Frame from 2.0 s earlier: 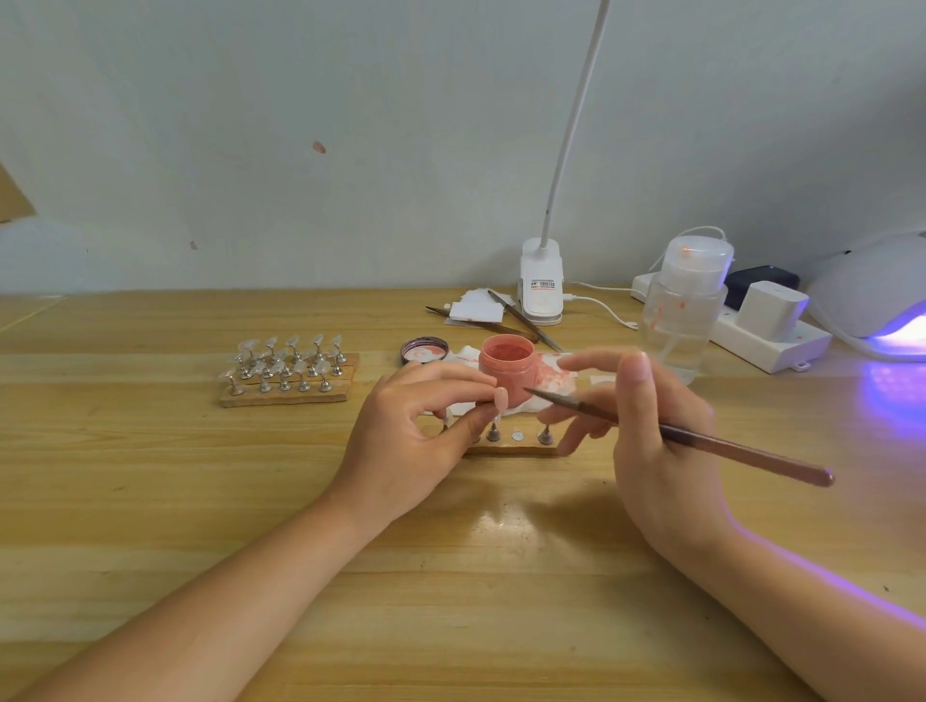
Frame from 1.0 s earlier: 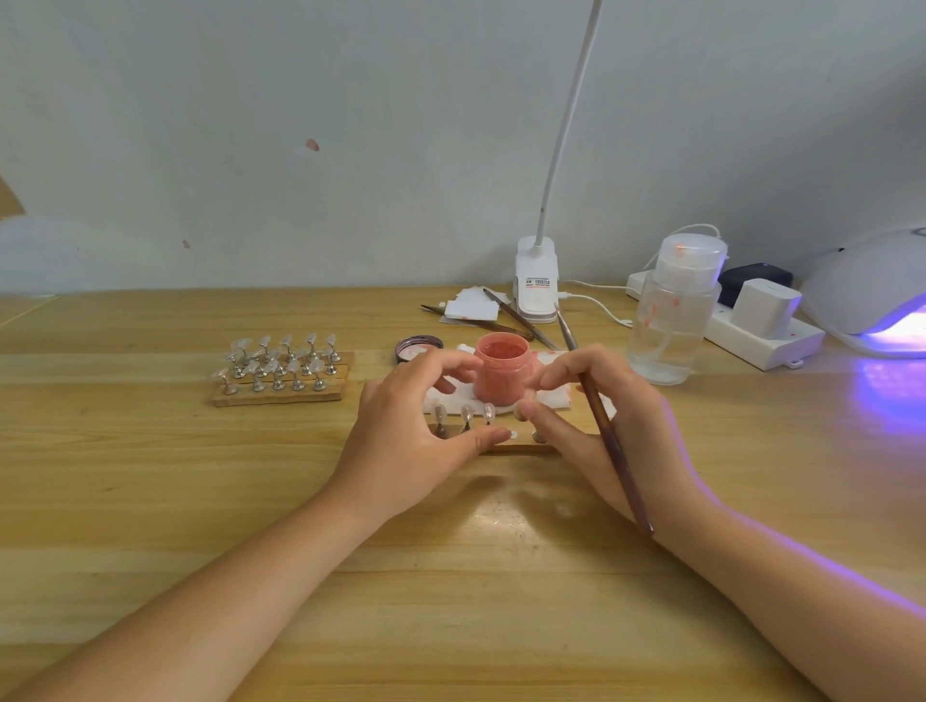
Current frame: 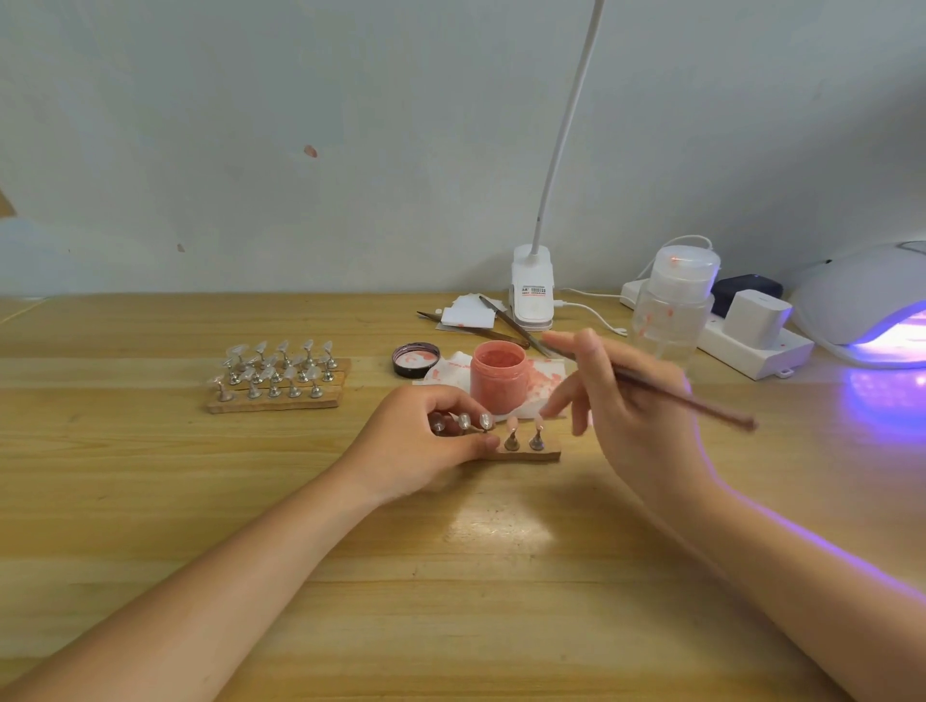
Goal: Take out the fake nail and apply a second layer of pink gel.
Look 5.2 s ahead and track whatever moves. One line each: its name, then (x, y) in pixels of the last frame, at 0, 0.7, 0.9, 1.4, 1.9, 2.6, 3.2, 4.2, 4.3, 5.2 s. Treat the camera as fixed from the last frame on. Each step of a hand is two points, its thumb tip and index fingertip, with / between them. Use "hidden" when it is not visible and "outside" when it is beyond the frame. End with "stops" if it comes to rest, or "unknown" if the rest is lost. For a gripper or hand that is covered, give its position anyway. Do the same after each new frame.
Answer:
brown-handled nail brush: (648, 385) (559, 288) (546, 292) (578, 292) (625, 291) (657, 448) (637, 473) (636, 466) (630, 467) (622, 459)
fake nail on metal holder: (486, 424) (488, 424) (488, 425) (486, 412) (488, 393) (490, 395) (484, 400) stops
left hand: (504, 442)/(494, 429) (498, 440)/(493, 438) (498, 438)/(495, 436) (493, 419)/(496, 419) (503, 414)/(498, 405) (482, 405)/(495, 387) (487, 398)/(498, 377) (480, 402)/(491, 381) (481, 402)/(492, 379) (485, 404)/(493, 386)
right hand: (577, 337)/(539, 332) (494, 287)/(531, 315) (481, 298)/(524, 320) (516, 287)/(545, 313) (562, 275)/(584, 302) (575, 367)/(534, 409) (555, 385)/(522, 430) (556, 380)/(521, 433) (558, 380)/(520, 417) (554, 375)/(518, 417)

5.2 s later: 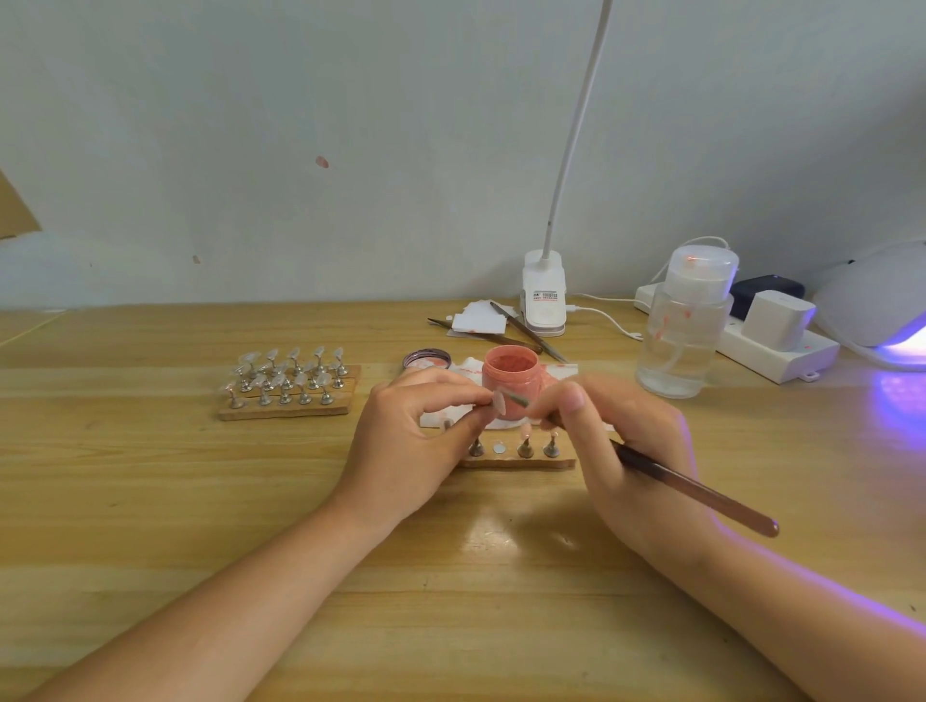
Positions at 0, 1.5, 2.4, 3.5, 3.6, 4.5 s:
brown-handled nail brush: (641, 463) (672, 464) (634, 473) (660, 419) (669, 366) (550, 303)
right hand: (568, 376)/(530, 421) (591, 372)/(534, 425) (563, 382)/(523, 434) (562, 344)/(583, 361) (593, 302)/(597, 340) (490, 294)/(540, 328)

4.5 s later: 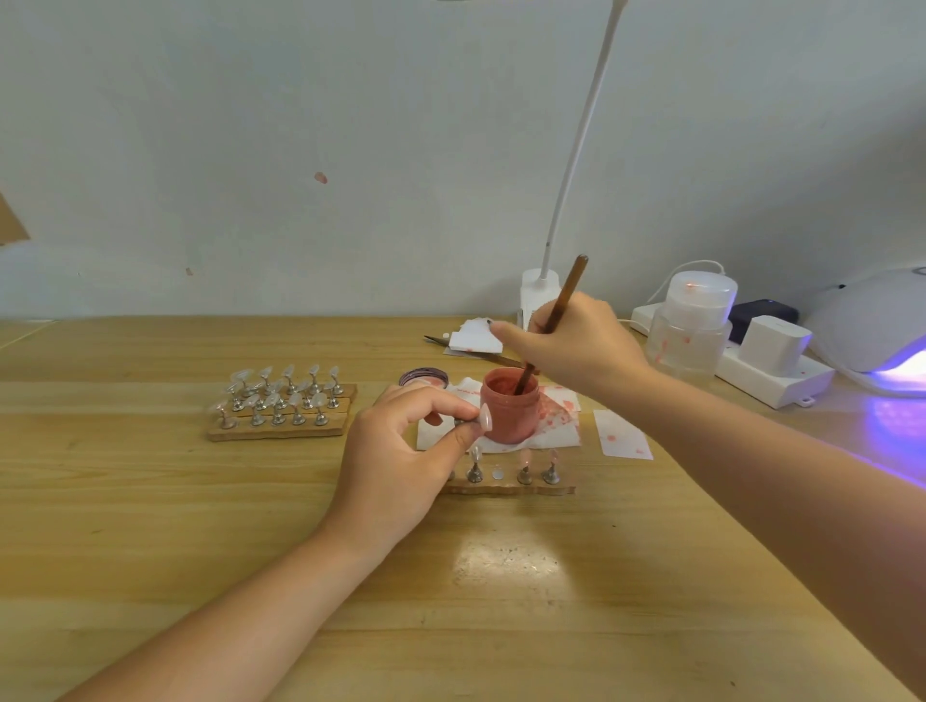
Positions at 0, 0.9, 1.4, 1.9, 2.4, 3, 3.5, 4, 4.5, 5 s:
brown-handled nail brush: (550, 327) (654, 343) (636, 503) (653, 520) (654, 519) (642, 511) (652, 516) (644, 515) (648, 493) (640, 510)
left hand: (487, 422)/(489, 420) (484, 423)/(486, 419) (488, 425)/(491, 426) (487, 422)/(490, 423) (486, 423)/(491, 422) (484, 422)/(490, 420) (484, 423)/(492, 422) (486, 423)/(490, 424) (487, 418)/(503, 408) (481, 415)/(496, 402)
right hand: (489, 316)/(540, 352) (619, 280)/(596, 349) (579, 413)/(520, 443) (574, 422)/(520, 465) (571, 422)/(520, 465) (582, 418)/(520, 452) (584, 420)/(521, 467) (562, 424)/(510, 472) (593, 408)/(530, 445) (563, 417)/(506, 461)

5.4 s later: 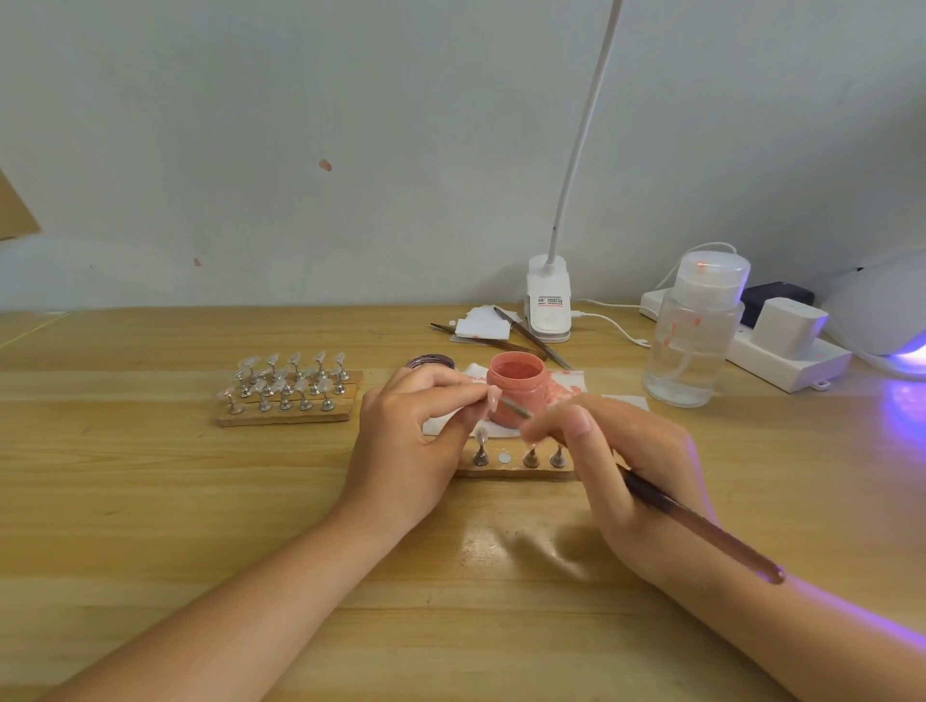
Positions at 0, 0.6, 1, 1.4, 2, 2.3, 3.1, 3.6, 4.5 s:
brown-handled nail brush: (639, 488) (635, 488) (628, 485) (640, 462) (588, 461) (586, 446) (573, 461) (668, 417) (552, 313)
fake nail on metal holder: (492, 398) (494, 401) (494, 402) (492, 399) (514, 420) (520, 416) (506, 451) stops
fake nail on metal holder: (480, 449) (480, 449) (480, 449) (480, 449) (480, 449) (480, 449) (481, 441) (484, 416) (489, 404)
left hand: (485, 397)/(501, 384) (487, 401)/(500, 385) (487, 403)/(500, 387) (509, 409)/(513, 380) (531, 436)/(540, 412) (553, 461)/(526, 392) (501, 456)/(492, 450) (495, 418)/(497, 419) (495, 414)/(500, 406)
right hand: (572, 395)/(515, 433) (572, 399)/(514, 432) (560, 398)/(510, 431) (573, 383)/(534, 404) (503, 436)/(510, 405) (509, 434)/(521, 404) (490, 450)/(511, 411) (613, 361)/(551, 382) (496, 311)/(537, 345)

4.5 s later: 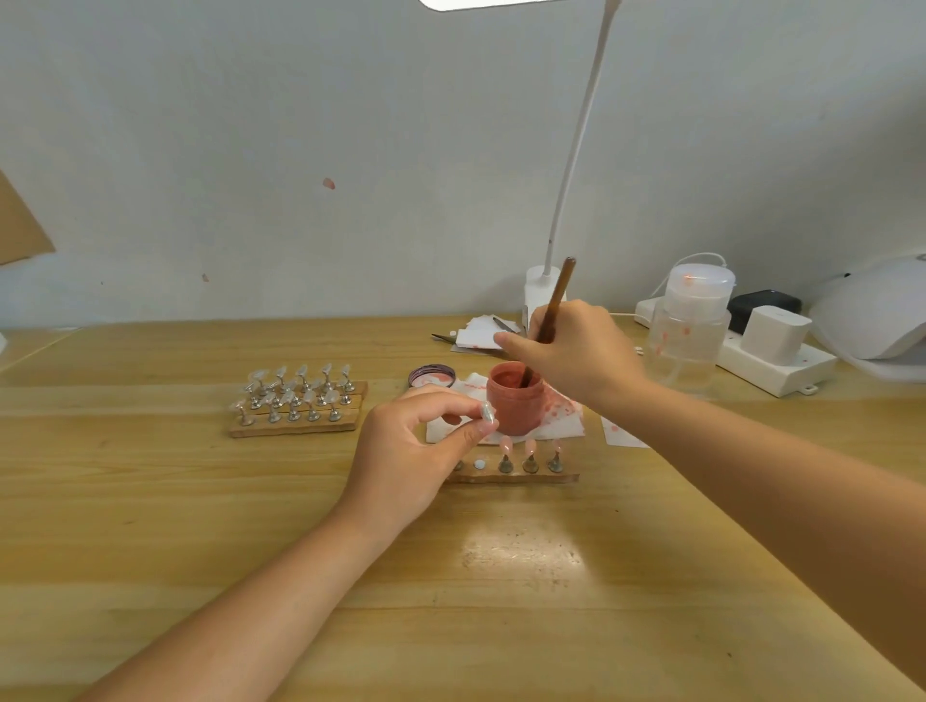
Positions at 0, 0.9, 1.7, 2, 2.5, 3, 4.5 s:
brown-handled nail brush: (547, 326) (640, 304) (637, 477) (637, 479) (646, 484) (637, 487) (619, 479)
left hand: (494, 422)/(498, 416) (490, 422)/(495, 411) (489, 419)/(494, 397) (492, 418)/(497, 397) (487, 415)/(496, 396) (485, 415)/(492, 386) (484, 419)/(484, 413)
right hand: (493, 324)/(533, 356) (596, 263)/(590, 315) (570, 398)/(522, 448) (570, 398)/(521, 441) (574, 398)/(523, 444) (568, 401)/(518, 450) (534, 400)/(501, 426)

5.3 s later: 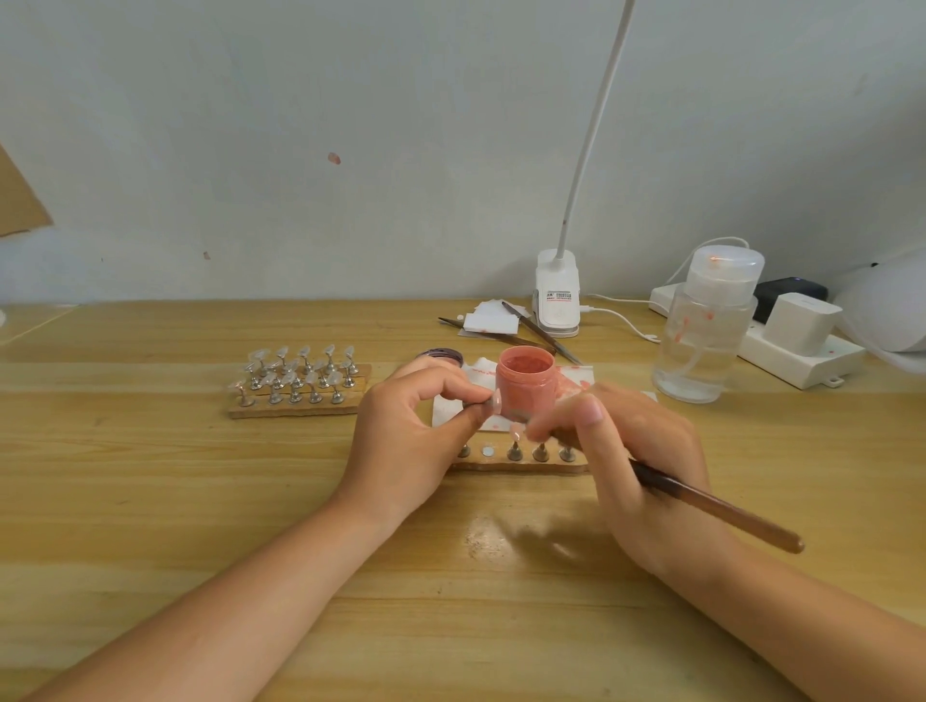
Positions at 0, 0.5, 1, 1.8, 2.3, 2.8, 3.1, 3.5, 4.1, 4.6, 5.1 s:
brown-handled nail brush: (654, 479) (648, 480) (643, 475) (641, 464) (646, 462) (635, 463) (631, 465) (641, 468) (650, 471) (647, 470) (632, 463)
left hand: (491, 404)/(492, 400) (491, 404)/(493, 400) (492, 405)/(492, 401) (491, 401)/(493, 396) (502, 397)/(504, 391) (495, 398)/(499, 383) (492, 401)/(498, 382) (491, 405)/(500, 386) (495, 400)/(500, 391) stops
right hand: (583, 386)/(527, 431) (581, 386)/(526, 442) (568, 389)/(523, 437) (573, 388)/(525, 430) (589, 379)/(533, 404) (575, 386)/(526, 419) (569, 384)/(523, 423) (571, 388)/(527, 442) (580, 384)/(528, 438) (576, 388)/(528, 438) (573, 383)/(522, 411)

